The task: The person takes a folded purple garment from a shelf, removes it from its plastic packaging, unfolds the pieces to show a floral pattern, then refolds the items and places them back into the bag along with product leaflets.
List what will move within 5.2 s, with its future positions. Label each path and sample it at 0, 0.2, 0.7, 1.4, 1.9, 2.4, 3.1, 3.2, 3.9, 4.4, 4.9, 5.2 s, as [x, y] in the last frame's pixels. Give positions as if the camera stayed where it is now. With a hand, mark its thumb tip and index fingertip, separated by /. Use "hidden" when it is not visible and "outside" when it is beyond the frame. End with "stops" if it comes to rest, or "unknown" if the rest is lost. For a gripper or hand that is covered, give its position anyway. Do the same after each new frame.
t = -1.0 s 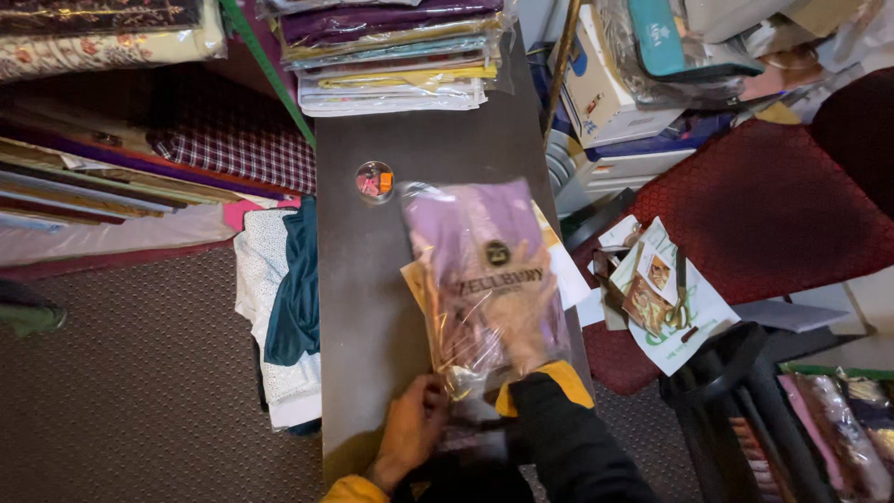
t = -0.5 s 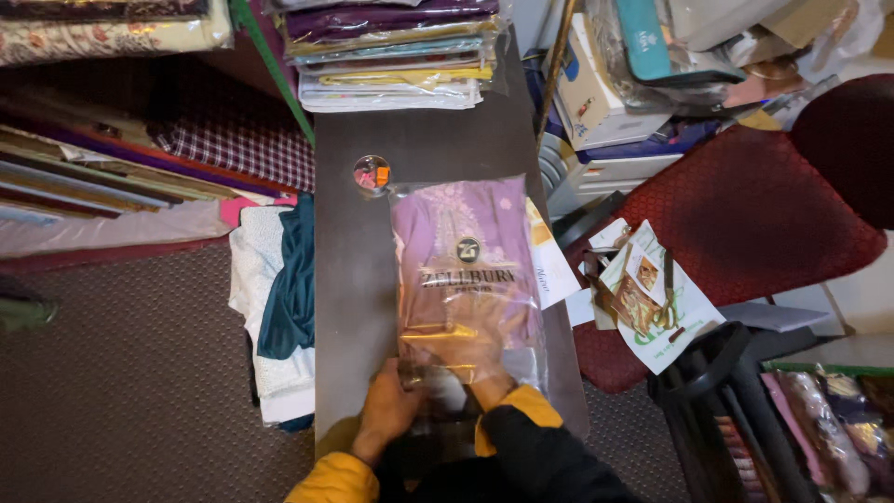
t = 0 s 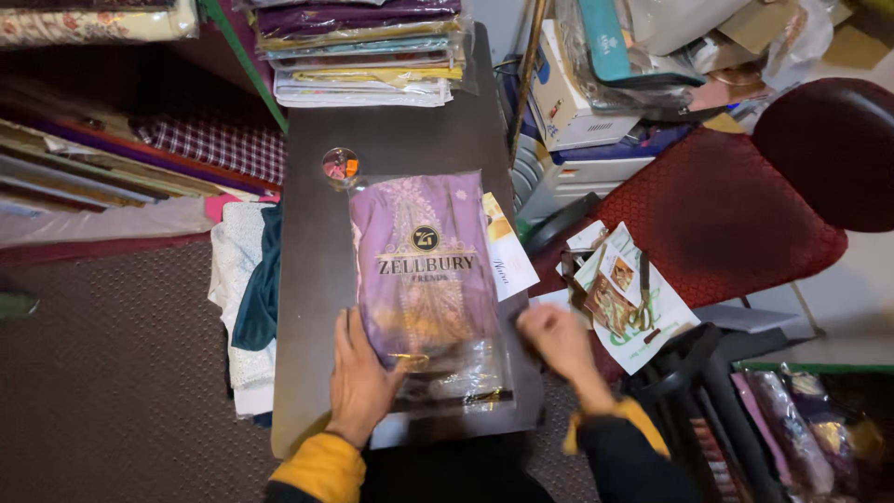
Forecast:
clear Zellbury plastic bag: [426, 284] [425, 284] [416, 301] [428, 291] [419, 291] [420, 292] [417, 300] [421, 299] [427, 285] [416, 294] [414, 295] [413, 305]
folded purple garment: [422, 265] [447, 269] [469, 290] [391, 361] [357, 372] [421, 353] stops
product leaflet with model photo: [504, 251] [502, 248] [646, 217] [515, 450] [495, 425] [482, 424] [435, 411] [428, 393] [408, 316] [382, 325] stops
left hand: [414, 359]/[354, 312] [369, 346]/[351, 325] [358, 360]/[341, 353] [424, 366]/[407, 361] [394, 378]/[394, 361] [387, 386]/[368, 380] [379, 414]/[374, 412] [379, 417]/[376, 407] [390, 412]/[386, 405] [360, 431]/[346, 405] [353, 410]/[366, 391] [350, 372]/[348, 366]
right hand: [520, 325]/[526, 337] [503, 263]/[526, 250] [668, 284]/[678, 275] [565, 497]/[565, 470] [527, 477]/[544, 464] [505, 480]/[522, 472] [463, 449]/[468, 433] [460, 421]/[475, 410] [439, 359]/[440, 356] [409, 396]/[406, 405] [469, 413]/[457, 386] [480, 362]/[481, 363]

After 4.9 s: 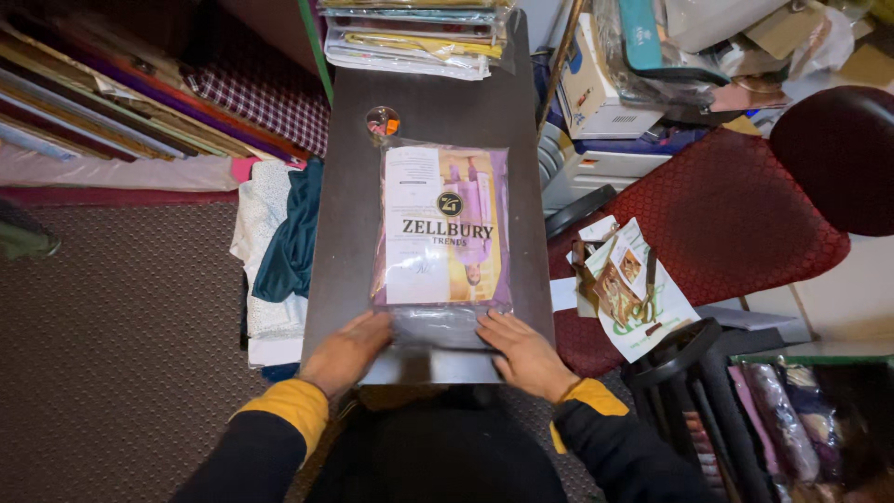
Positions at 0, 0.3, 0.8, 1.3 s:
folded purple garment: [499, 217] [499, 217] [499, 217] [447, 242]
product leaflet with model photo: [441, 225] [441, 225] [441, 225] [413, 239]
left hand: [378, 346]/[391, 330] [379, 309]/[376, 306] [437, 353]/[439, 307] [403, 304]/[391, 334]
right hand: [487, 357]/[478, 332] [502, 311]/[501, 313] [442, 337]/[451, 306] [421, 340]/[450, 296]

